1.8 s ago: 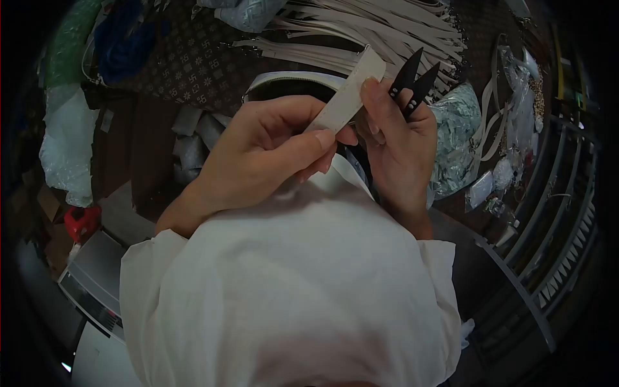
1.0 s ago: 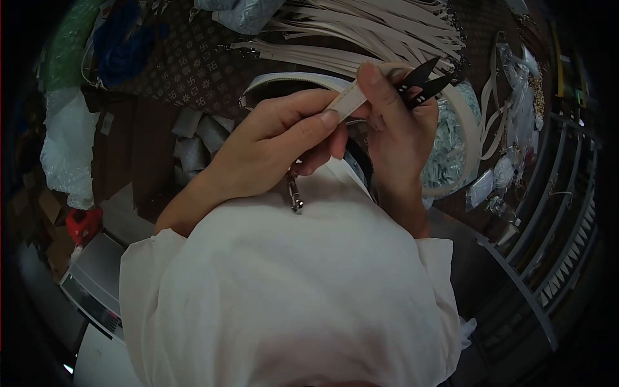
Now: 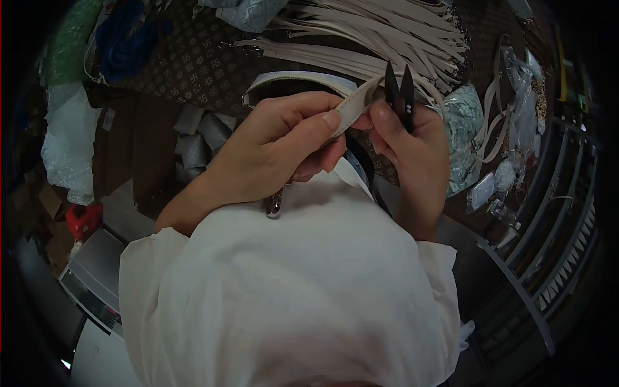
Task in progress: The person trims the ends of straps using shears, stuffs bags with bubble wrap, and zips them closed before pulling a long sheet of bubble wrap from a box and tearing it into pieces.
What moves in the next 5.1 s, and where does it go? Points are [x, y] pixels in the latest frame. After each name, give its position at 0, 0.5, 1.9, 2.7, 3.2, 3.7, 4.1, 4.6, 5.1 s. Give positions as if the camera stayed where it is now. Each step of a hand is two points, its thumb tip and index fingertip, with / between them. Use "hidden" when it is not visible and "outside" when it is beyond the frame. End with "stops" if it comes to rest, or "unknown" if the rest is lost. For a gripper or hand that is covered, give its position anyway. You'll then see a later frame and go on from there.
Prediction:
beige strap with metal clasps: [356, 102] [362, 89] [369, 84] [368, 80] [372, 75] [388, 96] [332, 70] outside outside
black thread snips: [399, 95] [367, 116] [382, 121] [367, 120] [384, 109] hidden hidden hidden hidden
left hand: [333, 115]/[361, 127] [332, 118]/[359, 118] [337, 123]/[362, 121] [337, 118]/[362, 120] [343, 110]/[365, 113] [349, 126]/[362, 124] [254, 77]/[264, 50] unknown
right hand: [373, 99]/[363, 111] [366, 138]/[381, 103] [375, 142]/[399, 105] [362, 140]/[380, 104] [368, 131]/[388, 97] [413, 88]/[435, 57] [390, 92]/[402, 77] [413, 75]/[421, 70] [444, 106]/[442, 107]

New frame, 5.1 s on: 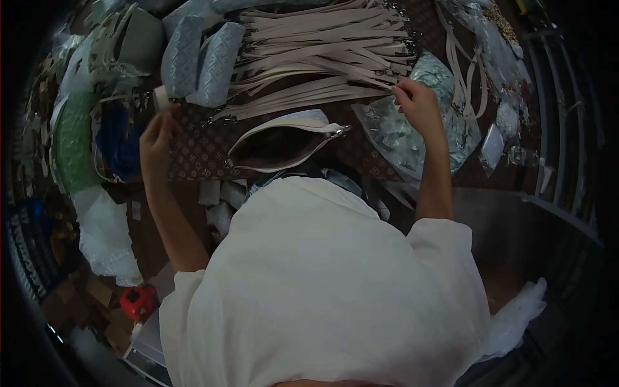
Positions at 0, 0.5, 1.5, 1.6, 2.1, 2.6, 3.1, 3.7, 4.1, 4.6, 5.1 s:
beige strap with metal clasps: [162, 99] [193, 109] [188, 106] stops
light blue patterned zip pouch: [285, 142] [285, 142] [286, 133] [288, 130] [270, 156] [270, 156] [270, 156] [272, 130] [276, 143] [277, 144] [274, 149]
clear bubble wrap piece: hidden outside outside outside [228, 42] [191, 65] [240, 101] [275, 161] [274, 142] [277, 147] [273, 152]
left hand: [169, 113]/[178, 109] [230, 130]/[228, 133] [271, 146]/[269, 122] [270, 145]/[260, 110] [273, 81]/[220, 43] [275, 114]/[265, 60] [199, 136]/[191, 113] [249, 178]/[264, 156] [257, 167]/[263, 142] [258, 165]/[257, 157] [269, 176]/[270, 172]
right hand: [395, 90]/[395, 91] [389, 116]/[391, 113] outside outside [278, 42]/[293, 32] [234, 58]/[241, 37] [324, 85]/[321, 52] [323, 157]/[308, 149] [313, 148]/[295, 129] [312, 159]/[316, 151] [289, 124]/[287, 115]

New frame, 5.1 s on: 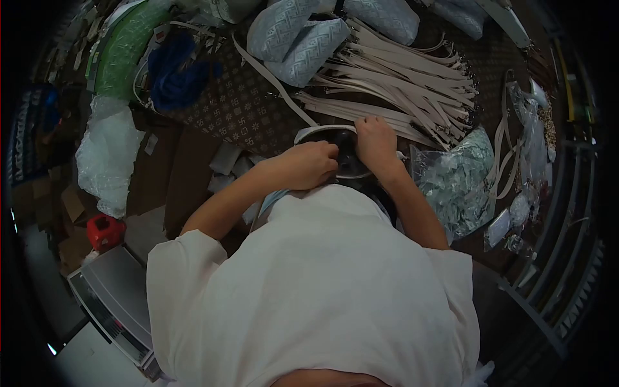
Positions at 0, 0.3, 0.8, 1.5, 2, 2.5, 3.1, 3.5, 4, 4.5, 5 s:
beige strap with metal clasps: [268, 77] [272, 82] [235, 99] [217, 147] [245, 146] [220, 154] [315, 161] [317, 161] [290, 148] [328, 175] [338, 179]
light blue patterned zip pouch: [340, 152] [334, 149] [327, 154] stops
clear bubble wrap piece: [345, 155] [332, 150] [329, 159] stops
left hand: [331, 174]/[333, 170] [291, 97]/[282, 102] [234, 103]/[244, 104] [204, 204]/[221, 205] [218, 200]/[238, 205] [134, 136]/[128, 101] [295, 162]/[299, 133] [292, 161]/[296, 147] [263, 155]/[243, 117] [311, 188]/[317, 173] [329, 181]/[341, 192]
right hand: [358, 136]/[361, 127] [351, 139]/[358, 117] [300, 101]/[286, 69] [263, 65]/[235, 65] [307, 73]/[280, 68] [293, 167]/[305, 179] [366, 188]/[338, 179] [360, 185]/[334, 178] [338, 165]/[323, 161] [350, 163]/[331, 157] [359, 166]/[345, 153]

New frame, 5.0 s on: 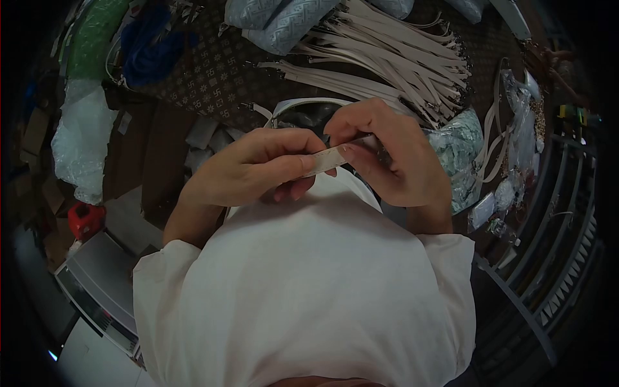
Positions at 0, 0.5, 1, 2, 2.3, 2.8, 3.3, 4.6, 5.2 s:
beige strap with metal clasps: [327, 160] [328, 169] [325, 176] [296, 71] [422, 120] [411, 116] [420, 109] hidden [377, 358]
light blue patterned zip pouch: [308, 116] [308, 116] [308, 116] [294, 114] [296, 104] stops
left hand: [315, 160]/[328, 173] [314, 170]/[329, 180] [312, 175]/[332, 186] outside [432, 115]/[425, 119] [416, 113]/[414, 118] [409, 131]/[420, 112] [481, 296]/[475, 258] [375, 359]/[370, 358]
right hand: [351, 144]/[336, 128] [351, 152]/[342, 138] [352, 155]/[344, 144] [370, 140]/[386, 125] [442, 164]/[453, 159] [488, 215]/[489, 216] [468, 201]/[473, 202] [392, 238]/[398, 232] [381, 361]/[385, 355]

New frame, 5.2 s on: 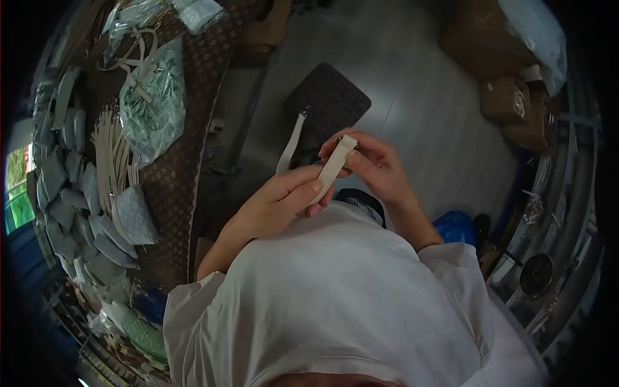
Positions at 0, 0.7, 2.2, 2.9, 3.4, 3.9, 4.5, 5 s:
beige strap with metal clasps: [331, 169] [484, 125] outside hidden hidden hidden hidden outside
left hand: [319, 182]/[340, 181] [478, 144]/[483, 128] outside unknown
right hand: [348, 155]/[329, 144] [485, 135]/[488, 133] outside unknown

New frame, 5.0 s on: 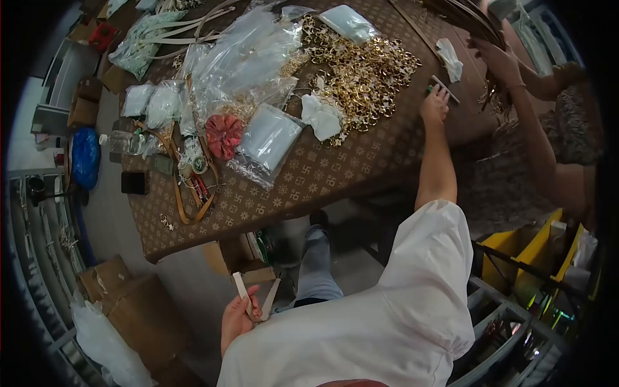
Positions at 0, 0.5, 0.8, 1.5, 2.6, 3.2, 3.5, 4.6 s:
beige strap with metal clasps: [246, 298] [243, 304] [224, 336] [164, 384] [69, 254] [67, 161] [72, 121] [104, 29]
green lighter: [431, 91] [381, 133] [220, 328] outside [82, 242] [98, 144] [108, 104] [167, 6]
left hand: [245, 298]/[256, 290] [242, 306]/[253, 296] [220, 336]/[232, 329] outside/[166, 385] [67, 253]/[71, 254] [65, 161]/[70, 161] [70, 120]/[75, 121] [103, 28]/[103, 32]
right hand: [431, 96]/[437, 87] [376, 130]/[382, 128] [230, 312]/[236, 308] [158, 380]/[160, 379] [91, 241]/[94, 238] [104, 146]/[109, 144] [112, 107]/[117, 103] [154, 11]/[155, 11]

